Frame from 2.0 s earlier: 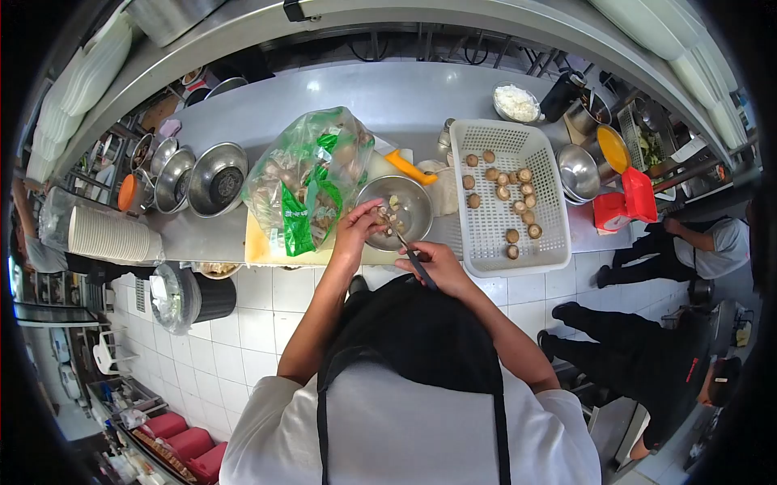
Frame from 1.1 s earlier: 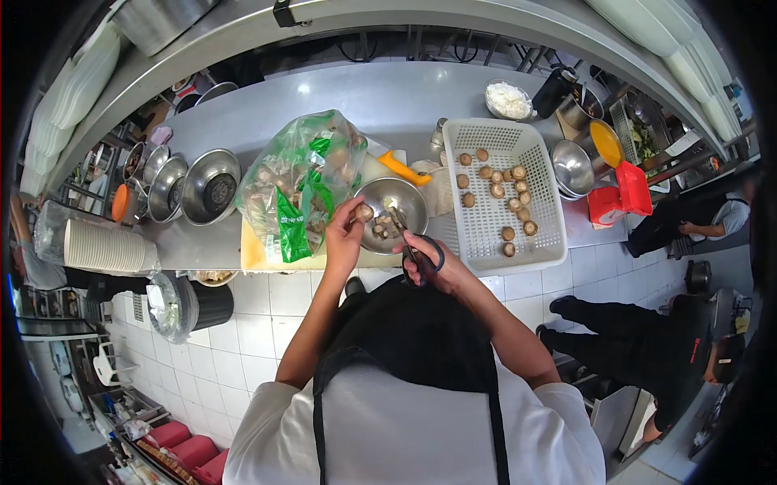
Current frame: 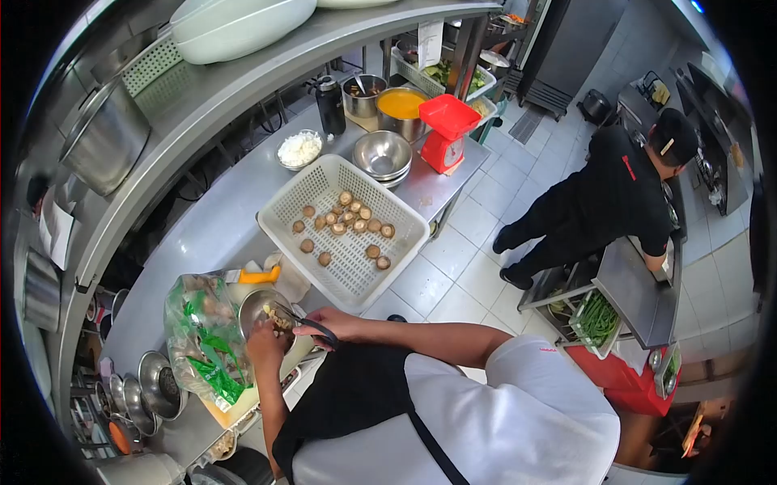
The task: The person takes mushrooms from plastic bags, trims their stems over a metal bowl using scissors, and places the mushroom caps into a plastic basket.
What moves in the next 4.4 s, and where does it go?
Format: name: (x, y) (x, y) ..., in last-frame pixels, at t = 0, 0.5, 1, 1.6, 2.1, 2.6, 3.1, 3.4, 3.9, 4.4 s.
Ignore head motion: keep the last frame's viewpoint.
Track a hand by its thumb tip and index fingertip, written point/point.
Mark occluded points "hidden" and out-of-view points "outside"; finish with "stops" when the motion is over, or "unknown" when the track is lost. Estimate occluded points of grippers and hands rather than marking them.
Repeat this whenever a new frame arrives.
black-handled scissors: (306, 327) (320, 321) (315, 323) (309, 322) (298, 331) (287, 331) (286, 326) (289, 330) (291, 330) (290, 337)
brown mushroom: hidden hidden hidden hidden (199, 367) (235, 322) (247, 322) (249, 324) (252, 333) (253, 332)
left hand: (283, 333)/(272, 324) (254, 324)/(250, 321) (238, 360)/(240, 363) (241, 352)/(236, 344) (209, 360)/(204, 356) (240, 327)/(232, 311) (252, 329)/(243, 312) (254, 329)/(248, 315) (265, 333)/(252, 321) (264, 334)/(250, 320)
right hand: (294, 329)/(309, 338) (304, 324)/(313, 329) (300, 332)/(306, 329) (294, 329)/(304, 328) (289, 343)/(297, 330) (293, 347)/(287, 319) (296, 338)/(286, 315) (297, 338)/(290, 321) (279, 340)/(287, 339) (281, 347)/(295, 347)

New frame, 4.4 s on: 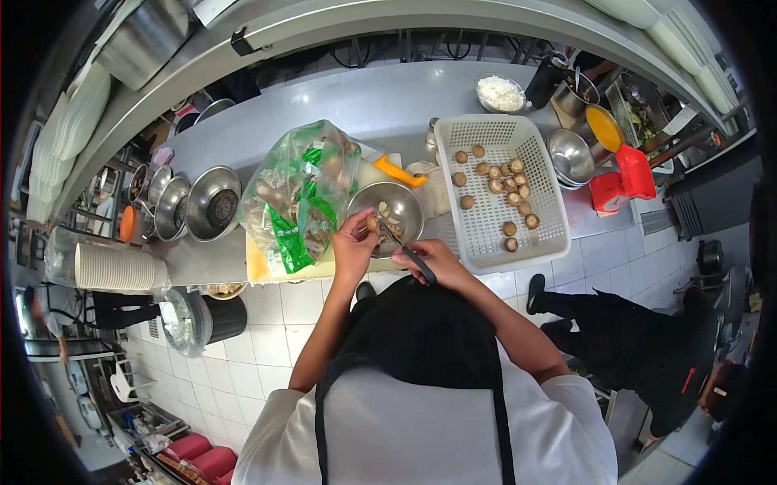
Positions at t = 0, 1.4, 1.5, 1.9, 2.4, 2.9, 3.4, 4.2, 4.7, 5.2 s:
black-handled scissors: (408, 253) (426, 267) (427, 265) (420, 251) (419, 249) (424, 233) (435, 226) (421, 218) (381, 257) (384, 251)
small clear and green plastic bag, nearly empty: (299, 234) (299, 234) (299, 234) (299, 234) (300, 230) (298, 239) (308, 234) (289, 238) (277, 243) (277, 243)
brown mushroom: (373, 223) (465, 184) (481, 194) hidden hidden hidden hidden hidden hidden hidden
brown mushroom: hidden hidden hidden hidden hidden hidden hidden hidden (309, 234) (350, 226)
left hand: (376, 230)/(372, 209) (444, 187)/(434, 165) (425, 179)/(417, 161) (317, 232)/(319, 230) (323, 242)/(315, 242) (313, 238)/(319, 237) (351, 237)/(346, 206) (327, 223)/(321, 218) (302, 239)/(305, 225) (349, 235)/(349, 214)
right hand: (394, 258)/(402, 265) (407, 250)/(402, 266) (410, 249)/(404, 265) (409, 243)/(406, 258) (402, 250)/(410, 259) (412, 233)/(429, 221) (427, 231)/(440, 217) (412, 228)/(424, 212) (380, 277)/(383, 246) (382, 269)/(388, 241)

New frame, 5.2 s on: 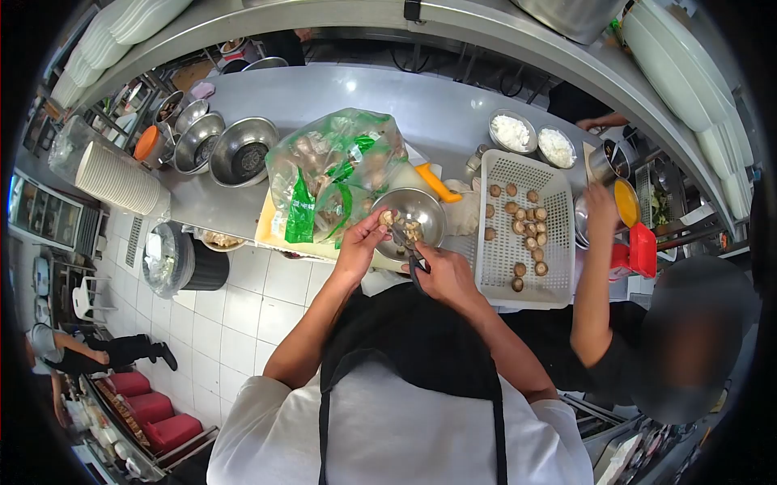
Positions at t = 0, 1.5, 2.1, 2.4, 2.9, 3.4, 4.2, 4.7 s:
black-handled scissors: (413, 252) (426, 269) (421, 269) (410, 252) (412, 249) (417, 258) (429, 278) (448, 265)
brown mushroom: hidden hidden hidden (329, 205) (380, 213) (395, 230) hidden hidden
left hand: (385, 226)/(389, 206) (329, 207)/(329, 205) (347, 216)/(349, 206) (334, 211)/(329, 193) (374, 216)/(378, 201) (391, 226)/(396, 220) (447, 214)/(445, 196) (323, 186)/(325, 183)
right hand: (407, 268)/(419, 244) (413, 268)/(414, 269) (409, 272)/(417, 263) (402, 270)/(415, 250) (413, 269)/(424, 243) (415, 274)/(423, 252) (411, 269)/(412, 268) (432, 264)/(436, 256)

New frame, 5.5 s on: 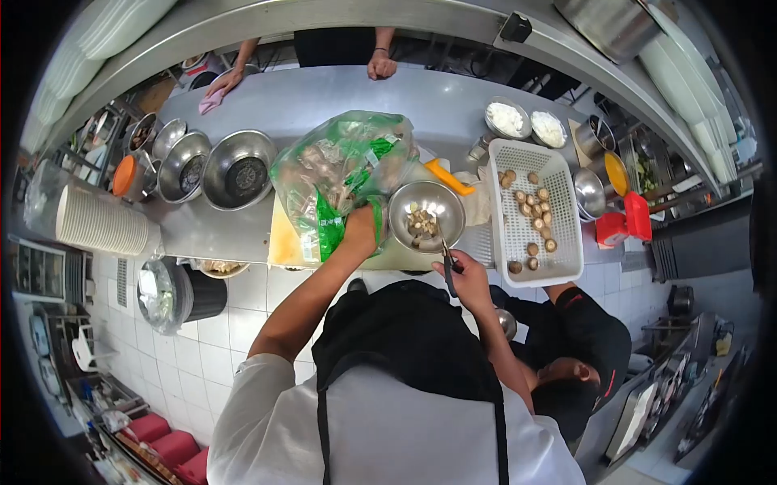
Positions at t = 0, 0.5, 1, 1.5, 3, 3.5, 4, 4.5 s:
black-handled scissors: (448, 264) (446, 258) (434, 251) (428, 253) (441, 275) (461, 243) stops
small clear and green plastic bag, nearly empty: (347, 223) (350, 218) (337, 219) (337, 219) (337, 219) (345, 226) (320, 237) (149, 300)
brown mushroom: hidden (351, 206) (393, 213) (412, 218) hidden hidden hidden hidden
left hand: (380, 219)/(378, 216) (359, 207)/(356, 202) (384, 214)/(388, 202) (407, 216)/(412, 206) (451, 181)/(456, 173) (356, 258)/(333, 231) (290, 268)/(288, 266) (144, 317)/(145, 324)
right hand: (436, 266)/(445, 257) (433, 266)/(450, 250) (427, 272)/(439, 244) (418, 269)/(437, 246) (428, 265)/(430, 261) (448, 242)/(469, 238) (452, 230)/(463, 225) (453, 227)/(462, 226)

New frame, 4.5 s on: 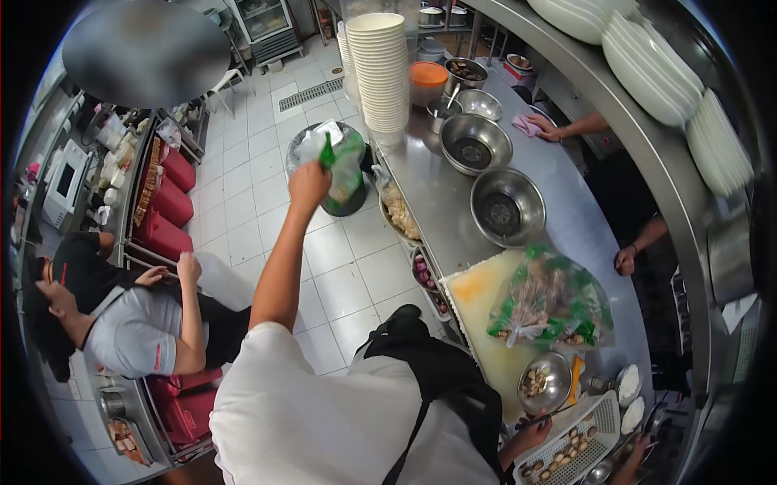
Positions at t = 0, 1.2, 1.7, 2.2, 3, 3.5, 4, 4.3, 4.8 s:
black-handled scissors: (537, 420) (534, 425) (527, 420) (530, 422) (491, 331) (500, 331) stops
orange-handled knife: (578, 364) (578, 364) (578, 364) (578, 364) (578, 364) (579, 362) (586, 373) (583, 417) (556, 414)
small clear and green plastic bag, nearly empty: (340, 164) (361, 179) stops
small clear and green bag full of mushrooms: hidden (551, 307) (551, 307) (563, 309) (535, 288) (489, 272) (495, 274) (492, 270) (557, 330)
left hand: (327, 170)/(319, 172) (541, 351)/(550, 351) (557, 322)/(570, 314) (574, 327)/(572, 318) (540, 255)/(540, 260) (478, 248)/(484, 252) (499, 262)/(498, 262) (493, 253)/(489, 257) (564, 312)/(557, 309)
right hand: (545, 409)/(546, 413) (533, 423)/(548, 426) (530, 423)/(544, 427) (535, 429)/(552, 430) (505, 355)/(510, 345) (584, 374)/(587, 374) (581, 389)/(583, 394) (573, 437)/(572, 436) (525, 468)/(538, 462)

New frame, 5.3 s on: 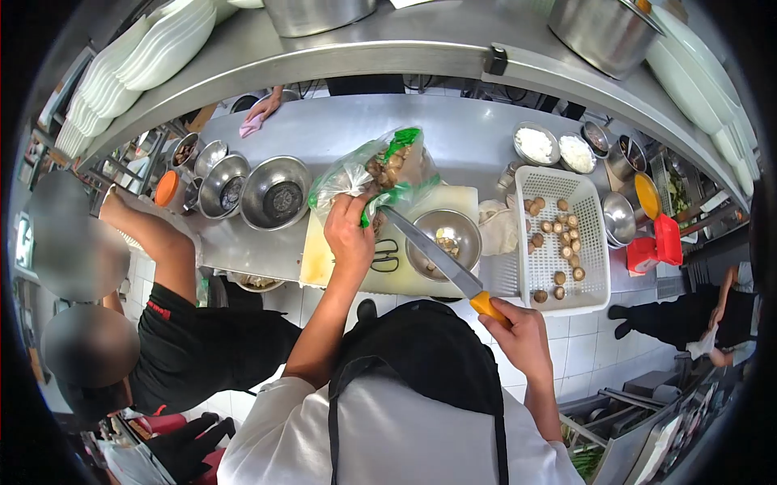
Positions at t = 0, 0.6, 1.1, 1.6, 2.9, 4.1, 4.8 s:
orange-handled knife: (447, 266) (515, 213) (487, 203) stops
small clear and green bag full of mushrooms: (358, 212) (341, 208) (335, 227) (346, 238) (347, 239) (392, 190) (418, 192)
left hand: (364, 211)/(364, 196) (315, 205)/(314, 197) (303, 216)/(308, 214) (320, 224)/(323, 219) (325, 211)/(333, 207) (370, 190)/(359, 178) (411, 207)/(414, 203)
right hand: (484, 319)/(492, 304) (528, 271)/(535, 267) (489, 239)/(502, 234) (464, 233)/(472, 217) (377, 273)/(381, 270) (467, 230)/(476, 214) (477, 264)/(482, 257)

